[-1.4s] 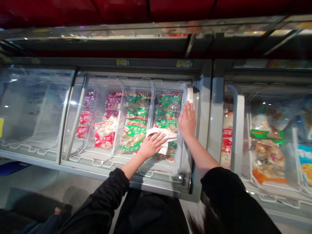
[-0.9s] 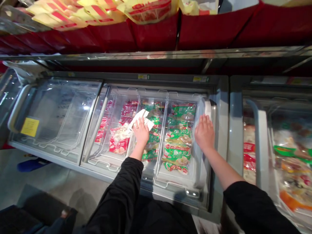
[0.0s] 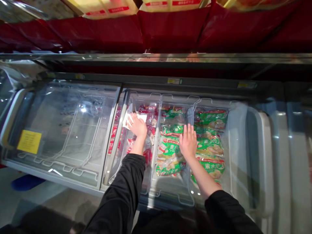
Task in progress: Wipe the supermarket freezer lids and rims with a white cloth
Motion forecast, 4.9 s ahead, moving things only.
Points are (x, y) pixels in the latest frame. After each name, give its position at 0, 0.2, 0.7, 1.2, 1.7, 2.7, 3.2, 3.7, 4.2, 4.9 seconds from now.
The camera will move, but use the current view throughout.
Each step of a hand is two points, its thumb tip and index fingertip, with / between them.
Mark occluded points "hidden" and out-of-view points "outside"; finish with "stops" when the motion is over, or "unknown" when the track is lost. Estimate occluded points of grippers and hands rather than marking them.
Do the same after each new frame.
white cloth: (134, 118) (163, 116) (123, 142) (154, 157) (151, 171) (208, 193) (219, 169) (300, 187) outside outside
left hand: (140, 119)/(136, 113) (166, 121)/(166, 114) (130, 148)/(128, 139) (157, 165)/(157, 153) (154, 181)/(157, 169) (213, 207)/(215, 193) (225, 180)/(223, 166) (286, 204)/(302, 194) outside outside
right hand: (181, 135)/(185, 125) (181, 136)/(185, 126) (172, 158)/(177, 146) (172, 173)/(173, 160) (185, 197)/(184, 181) outside/(269, 215) (271, 221)/(263, 199) outside/(300, 199) outside outside

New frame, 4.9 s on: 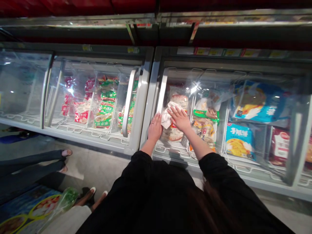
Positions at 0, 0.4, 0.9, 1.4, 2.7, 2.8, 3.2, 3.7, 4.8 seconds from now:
white cloth: (171, 114) (177, 111) (180, 116) (170, 134) (160, 144) (159, 144) (195, 160) (173, 151) (222, 162)
left hand: (159, 124)/(162, 115) (158, 125)/(161, 115) (159, 125)/(162, 115) (158, 125)/(161, 115) (153, 146)/(157, 135) (152, 148)/(156, 138) (146, 150)/(149, 140) (165, 156)/(169, 147) (184, 160)/(187, 147)
right hand: (172, 118)/(169, 110) (178, 117)/(172, 108) (178, 121)/(175, 113) (169, 138)/(166, 130) (154, 153)/(155, 143) (154, 154)/(154, 145) (186, 164)/(192, 154) (169, 161)/(168, 152) (217, 170)/(218, 159)

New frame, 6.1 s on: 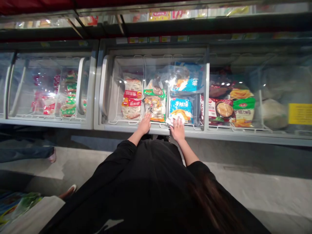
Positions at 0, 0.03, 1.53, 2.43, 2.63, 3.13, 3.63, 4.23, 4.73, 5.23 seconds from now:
white cloth: (175, 120) (169, 122) (194, 122) (194, 82) (188, 106) (196, 72) (194, 92) (191, 71) (195, 64) (194, 68)
left hand: (149, 124)/(152, 115) (150, 124)/(152, 115) (161, 121)/(163, 113) (167, 110)/(167, 101) (172, 106)/(173, 97) (172, 102)/(174, 93) stops
right hand: (170, 127)/(174, 120) (167, 128)/(169, 122) (190, 127)/(190, 120) (193, 89)/(194, 83) (188, 111)/(185, 104) (191, 78)/(190, 73) (192, 97)/(191, 90) (190, 75)/(190, 71) (192, 68)/(194, 65) (190, 73)/(192, 68)

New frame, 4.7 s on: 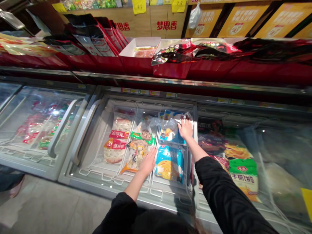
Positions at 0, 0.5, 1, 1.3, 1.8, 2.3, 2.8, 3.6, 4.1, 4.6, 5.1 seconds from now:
white cloth: (183, 120) (182, 125) (182, 125) (163, 128) (149, 121) (137, 124) (121, 121) (103, 126) (108, 116) (102, 129) (96, 139)
left hand: (152, 160)/(159, 148) (153, 160)/(159, 148) (153, 160)/(158, 149) (142, 157)/(147, 144) (117, 148)/(122, 138) (103, 148)/(109, 137) (101, 147)/(109, 138) (87, 147)/(88, 136) (86, 131)/(88, 122) (86, 130)/(89, 120) (81, 142)/(87, 132)
right hand: (179, 123)/(183, 120) (177, 129)/(179, 123) (177, 129)/(180, 123) (162, 134)/(161, 127) (144, 125)/(148, 119) (133, 127)/(139, 121) (117, 127)/(120, 121) (99, 132)/(100, 126) (104, 121)/(106, 115) (100, 134)/(98, 129) (91, 147)/(91, 141)

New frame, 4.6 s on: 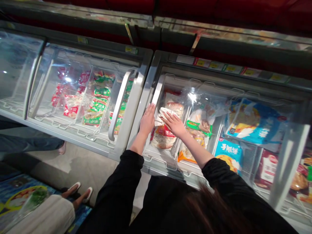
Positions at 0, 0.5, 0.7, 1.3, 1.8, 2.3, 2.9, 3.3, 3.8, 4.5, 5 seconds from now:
white cloth: (167, 115) (159, 126) (156, 146) (158, 152) (163, 153) (169, 133) (161, 123) (162, 129) (169, 104) (174, 93) (182, 92)
left hand: (151, 116)/(156, 104) (148, 130)/(154, 119) (145, 139)/(150, 129) (146, 152)/(150, 141) (160, 170)/(165, 159) (170, 147)/(172, 138) (164, 136)/(165, 127) (164, 141)/(167, 133) (170, 118)/(172, 109) (176, 106)/(177, 97) (183, 105)/(185, 94)
right hand: (165, 122)/(160, 115) (155, 135)/(152, 127) (156, 154)/(151, 148) (156, 160)/(151, 152) (175, 168)/(167, 158) (183, 158)/(177, 146) (178, 143)/(173, 131) (175, 131)/(172, 121) (181, 123)/(181, 115) (190, 129)/(188, 119) (202, 134)/(202, 124)

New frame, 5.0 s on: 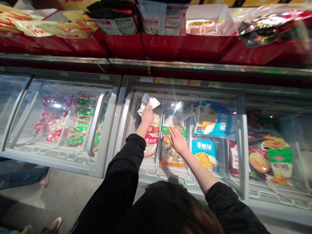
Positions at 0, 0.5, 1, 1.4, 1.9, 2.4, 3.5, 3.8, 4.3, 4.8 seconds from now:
white cloth: (148, 105) (161, 108) (180, 113) (185, 112) (196, 110) (206, 110) (226, 146) (210, 160) (208, 163) (238, 182)
left hand: (151, 114)/(152, 106) (162, 119)/(164, 110) (179, 126)/(182, 116) (185, 123)/(188, 114) (196, 124)/(199, 114) (206, 122)/(209, 113) (220, 159)/(229, 154) (200, 173)/(211, 167) (189, 179)/(193, 168) (186, 181)/(190, 170)
right hand: (169, 137)/(168, 128) (185, 141)/(184, 131) (198, 140)/(196, 132) (202, 134)/(201, 125) (212, 136)/(212, 127) (221, 137)/(221, 129) (236, 157)/(232, 146) (219, 171)/(214, 160) (206, 173)/(204, 162) (223, 181)/(228, 171)

